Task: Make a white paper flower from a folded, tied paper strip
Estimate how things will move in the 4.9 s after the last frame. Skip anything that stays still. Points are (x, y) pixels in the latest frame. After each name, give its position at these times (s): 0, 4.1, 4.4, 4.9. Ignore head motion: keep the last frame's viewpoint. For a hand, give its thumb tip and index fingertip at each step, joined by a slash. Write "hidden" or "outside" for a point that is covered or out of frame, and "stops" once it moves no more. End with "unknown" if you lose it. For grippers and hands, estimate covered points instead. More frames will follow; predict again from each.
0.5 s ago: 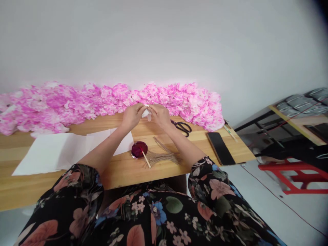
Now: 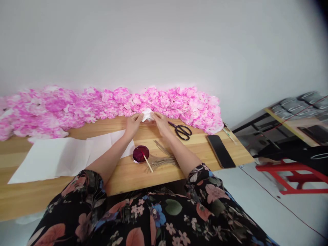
white paper flower: (147, 115) (148, 116) (150, 116) (150, 122)
left hand: (144, 113)/(144, 120) (143, 112)/(142, 122) (146, 115)/(144, 123) (151, 119)/(145, 128)
right hand: (150, 112)/(148, 116) (179, 96)/(169, 95) (157, 110)/(159, 120) (152, 116)/(157, 124)

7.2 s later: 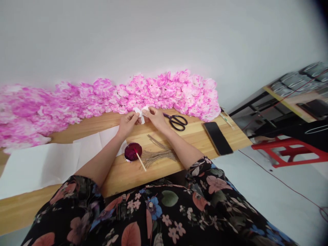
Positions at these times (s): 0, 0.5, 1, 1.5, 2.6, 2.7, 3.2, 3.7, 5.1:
right hand: (143, 108)/(147, 115) (143, 110)/(141, 111) (142, 113)/(140, 114) (141, 114)/(140, 117) (141, 116)/(142, 121) (142, 116)/(141, 120) (142, 116)/(141, 120) (142, 116)/(143, 121) (140, 115)/(140, 115)

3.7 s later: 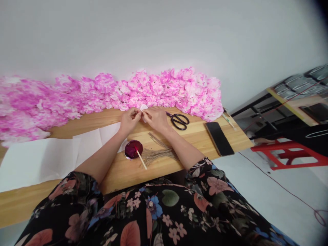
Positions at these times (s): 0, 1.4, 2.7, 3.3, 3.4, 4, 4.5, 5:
right hand: (144, 113)/(144, 119) (141, 112)/(141, 113) (145, 109)/(143, 112) (147, 108)/(146, 109) (146, 108)/(145, 108) (143, 111)/(143, 115) (147, 108)/(144, 109) (144, 110)/(144, 112)

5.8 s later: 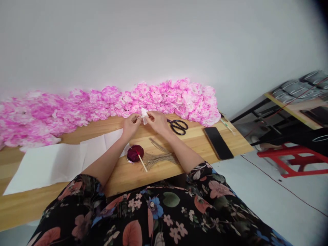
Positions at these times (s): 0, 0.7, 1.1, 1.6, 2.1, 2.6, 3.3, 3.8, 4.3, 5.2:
white paper flower: (145, 116) (143, 117) (143, 117) (144, 119) (144, 117) (142, 118) (143, 117) (143, 116) (142, 116) (138, 113)
left hand: (141, 118)/(140, 118) (142, 118)/(142, 119) (138, 115)/(136, 119) (142, 118)/(140, 117) (141, 116)/(138, 118) (140, 115)/(138, 118) (139, 113)/(138, 119) (143, 116)/(139, 122) (139, 112)/(138, 119) (136, 113)/(135, 117)
right hand: (145, 117)/(145, 118) (145, 118)/(144, 121) (148, 114)/(148, 117) (144, 117)/(143, 119) (147, 114)/(147, 116) (147, 116)/(146, 117) (147, 113)/(147, 117) (148, 111)/(148, 117) (144, 117)/(147, 121) outside

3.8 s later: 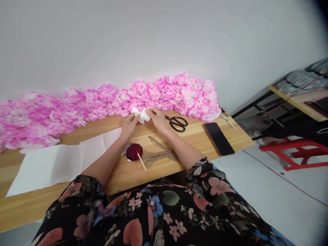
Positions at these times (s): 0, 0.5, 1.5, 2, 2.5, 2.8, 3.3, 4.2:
left hand: (141, 114)/(138, 120) (137, 110)/(136, 117) (134, 111)/(134, 116) (137, 113)/(136, 118) (140, 115)/(138, 116) (142, 119)/(140, 113) (139, 118)/(142, 119) (142, 118)/(143, 121)
right hand: (145, 109)/(146, 115) (142, 115)/(145, 119) outside (151, 99)/(154, 113) (146, 116)/(146, 119) (147, 117)/(149, 121) (148, 113)/(145, 116) (145, 118)/(143, 116)

